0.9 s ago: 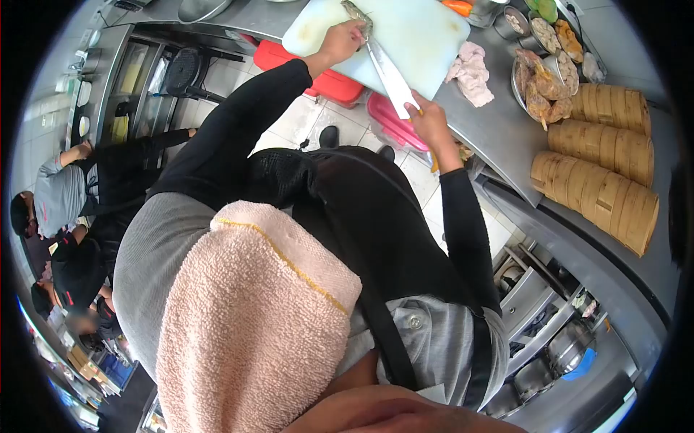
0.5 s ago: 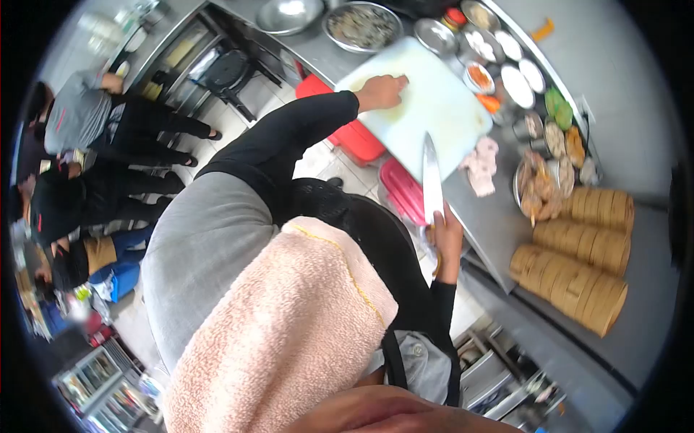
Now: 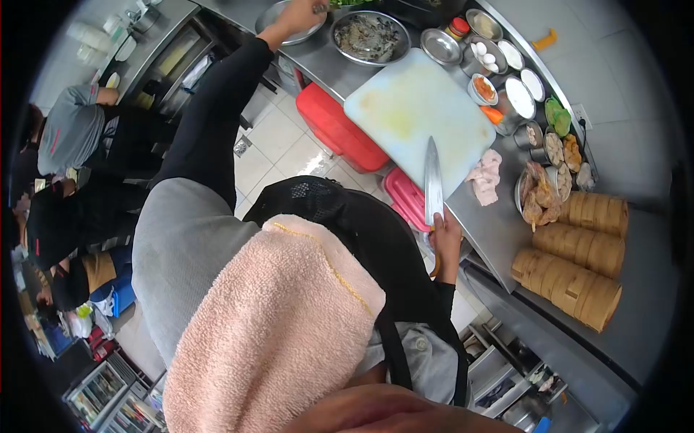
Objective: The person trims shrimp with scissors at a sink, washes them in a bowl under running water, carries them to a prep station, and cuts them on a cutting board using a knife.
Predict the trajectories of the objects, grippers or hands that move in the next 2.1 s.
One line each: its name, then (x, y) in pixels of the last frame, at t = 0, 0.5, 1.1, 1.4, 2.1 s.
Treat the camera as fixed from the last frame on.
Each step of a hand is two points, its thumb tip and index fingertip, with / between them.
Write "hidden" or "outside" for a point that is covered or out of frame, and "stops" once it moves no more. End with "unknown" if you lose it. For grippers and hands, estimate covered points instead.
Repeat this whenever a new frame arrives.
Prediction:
large kitchen knife: (434, 189) (430, 189) (437, 179) (438, 176) (424, 174)
left hand: (329, 17)/(330, 8) (377, 37)/(373, 30) (413, 124)/(415, 119) (412, 126)/(419, 123) (405, 128)/(411, 115)
right hand: (437, 216)/(441, 205) (432, 216)/(436, 205) (442, 203)/(446, 189) (443, 198)/(448, 183) (426, 197)/(433, 182)

